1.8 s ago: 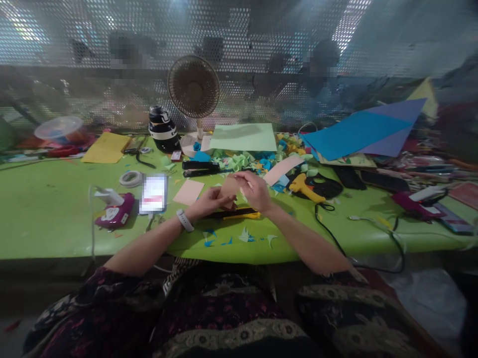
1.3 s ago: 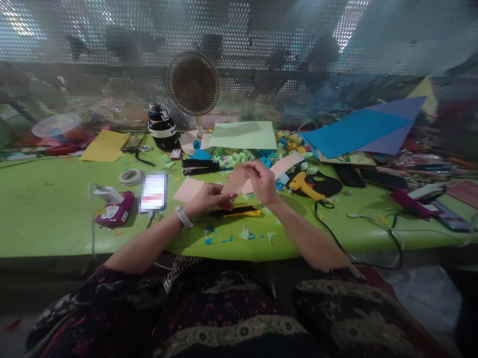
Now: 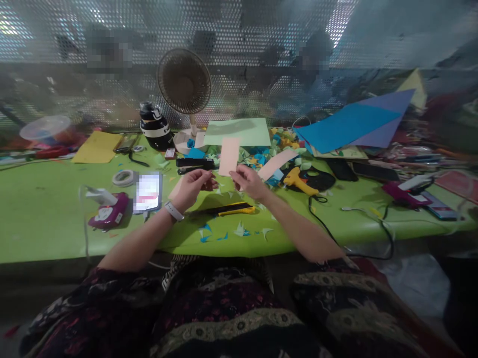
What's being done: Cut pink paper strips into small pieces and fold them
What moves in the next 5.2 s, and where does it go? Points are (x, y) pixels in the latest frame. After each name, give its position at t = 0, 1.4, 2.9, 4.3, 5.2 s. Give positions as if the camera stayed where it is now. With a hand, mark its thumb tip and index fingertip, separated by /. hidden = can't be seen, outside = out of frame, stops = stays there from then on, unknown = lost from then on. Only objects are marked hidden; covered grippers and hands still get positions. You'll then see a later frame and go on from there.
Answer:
yellow and black utility knife: (232, 209) (243, 168) (233, 174) (227, 181) (229, 209)
folded pink paper piece: (229, 157) (196, 161) (200, 164) (201, 166) (218, 185)
left hand: (213, 171)/(211, 178) (197, 159)/(198, 163) (203, 162)/(203, 164) (203, 162)/(203, 165) (224, 184)/(222, 182)
right hand: (227, 173)/(235, 180) (252, 175)/(247, 169) (240, 176)/(234, 171) (233, 183)/(224, 178) (223, 179)/(231, 186)

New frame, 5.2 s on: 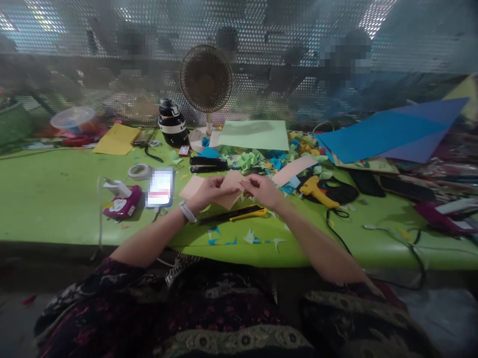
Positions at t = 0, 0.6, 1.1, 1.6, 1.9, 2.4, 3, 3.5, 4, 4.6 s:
folded pink paper piece: (231, 187) (241, 182) (235, 187) (229, 176) (235, 179) (236, 183) stops
left hand: (237, 188)/(235, 185) (230, 183)/(229, 180) (238, 187)/(240, 186) (232, 180)/(232, 180) (230, 175)/(238, 178) (241, 190)/(244, 187) (240, 190)/(244, 188) (241, 191)/(244, 188) (240, 191)/(243, 189) (242, 190)/(241, 196)
right hand: (237, 182)/(244, 190) (248, 171)/(255, 178) (238, 182)/(243, 185) (235, 189)/(232, 188) (239, 181)/(243, 184) (238, 181)/(243, 183) (237, 182)/(242, 177) (238, 180)/(243, 178) stops

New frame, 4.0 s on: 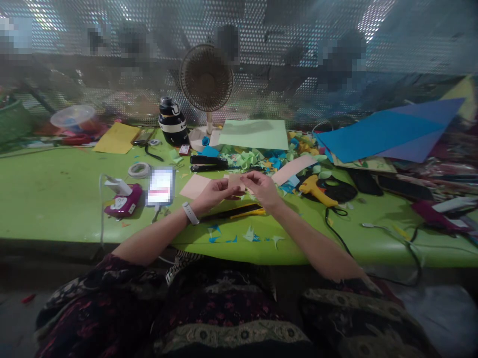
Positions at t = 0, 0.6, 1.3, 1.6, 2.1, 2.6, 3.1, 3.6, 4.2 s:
yellow and black utility knife: (241, 212) (241, 212) (241, 212) (241, 212) (241, 212) (241, 212) (241, 212) (241, 212) (245, 200)
folded pink paper piece: (236, 183) (236, 183) (236, 182) (236, 180) (234, 180) (239, 175) (233, 177) (225, 171) (221, 169)
left hand: (240, 189)/(243, 187) (242, 189)/(241, 194) (241, 188)/(241, 193) (241, 186)/(240, 192) (241, 190)/(239, 194) (231, 177)/(232, 182) (233, 178)/(228, 183) (222, 167)/(219, 173) (218, 164)/(213, 173)
right hand: (239, 177)/(242, 180) (240, 176)/(243, 180) (240, 177)/(243, 180) (237, 180)/(244, 186) (236, 183)/(244, 193) (241, 176)/(249, 188) (239, 188)/(239, 188) (237, 210)/(231, 200) (248, 208)/(242, 201)

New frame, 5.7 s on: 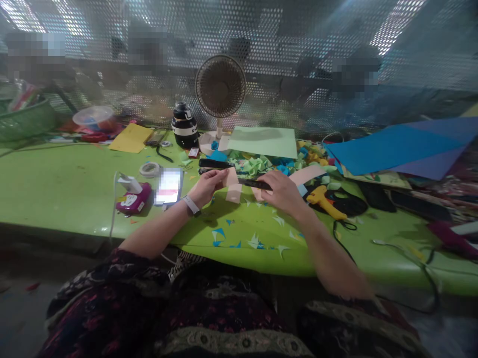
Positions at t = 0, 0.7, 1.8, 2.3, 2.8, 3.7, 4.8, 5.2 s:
yellow and black utility knife: (255, 184) (253, 187) (247, 222) stops
folded pink paper piece: (232, 177) (232, 177) (223, 173) (228, 188) (229, 198) stops
small pink paper piece: (234, 194) (234, 194) (234, 189) (253, 176) (243, 181) (247, 185) (244, 188) (245, 189)
left hand: (228, 170)/(223, 178) (229, 171)/(224, 179) (223, 166)/(217, 173) (232, 181)/(225, 187) (234, 173)/(232, 184) (241, 186)/(244, 187) (247, 192)/(245, 193) (247, 193)/(245, 195)
right hand: (262, 188)/(256, 183) (257, 190)/(251, 185) (234, 204)/(232, 198) (252, 183)/(248, 185) (245, 192)/(240, 192) (248, 184)/(253, 186) (247, 186)/(252, 176) (248, 185)/(251, 177)

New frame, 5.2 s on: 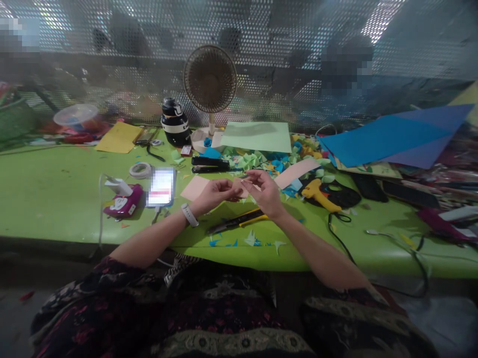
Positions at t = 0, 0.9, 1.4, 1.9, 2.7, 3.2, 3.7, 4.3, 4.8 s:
yellow and black utility knife: (241, 221) (241, 221) (241, 221) (241, 221) (251, 195) (252, 175) (252, 176) (251, 182) (250, 184)
small pink paper piece: (239, 187) (239, 184) (241, 178) (232, 183) (222, 169) (223, 170) (224, 170) (228, 176) (228, 176)
left hand: (242, 190)/(240, 192) (241, 192)/(240, 196) (237, 187)/(235, 192) (229, 175)/(226, 181) (221, 167)/(217, 173) (221, 168)/(218, 174) (222, 169)/(218, 176) (227, 173)/(221, 179) (227, 173)/(223, 178)
right hand: (242, 182)/(245, 174) (240, 182)/(245, 174) (242, 181)/(243, 168) (238, 189)/(236, 173) (251, 201)/(240, 194) (260, 179)/(251, 169) (259, 180)/(250, 170) (253, 185)/(245, 176) (250, 188)/(242, 179)

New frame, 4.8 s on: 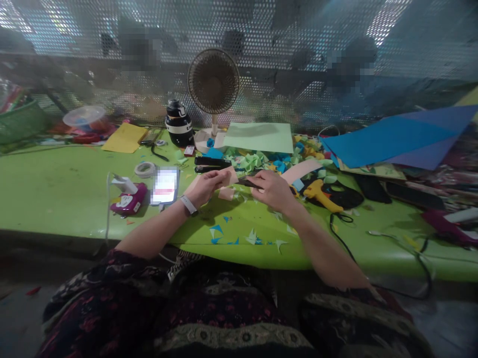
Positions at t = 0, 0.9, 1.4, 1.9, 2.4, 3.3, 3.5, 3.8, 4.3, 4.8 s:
yellow and black utility knife: (252, 184) (250, 189) (240, 215) (251, 212) (251, 212) (251, 212) (251, 212) (251, 212) (251, 212) hidden
small pink paper piece: (230, 176) (232, 179) (226, 190) (227, 192) (227, 192) (227, 192) (227, 192) (227, 192) hidden hidden
long pink paper strip: (300, 171) (300, 171) (300, 171) (300, 171) (300, 171) (312, 170) (310, 171) (304, 174) (234, 166) (241, 188)
left hand: (230, 173)/(225, 178) (232, 176)/(229, 180) (230, 185)/(221, 189) (229, 188)/(223, 181) (229, 185)/(224, 180) (229, 185)/(226, 181) stops
right hand: (252, 187)/(244, 179) (249, 190)/(241, 182) (240, 218)/(233, 215) (270, 183)/(266, 180) (282, 182)/(283, 179) (286, 180)/(285, 183) (288, 179)/(288, 180) (290, 169)/(291, 174) (237, 203)/(231, 204) (235, 201)/(232, 202)

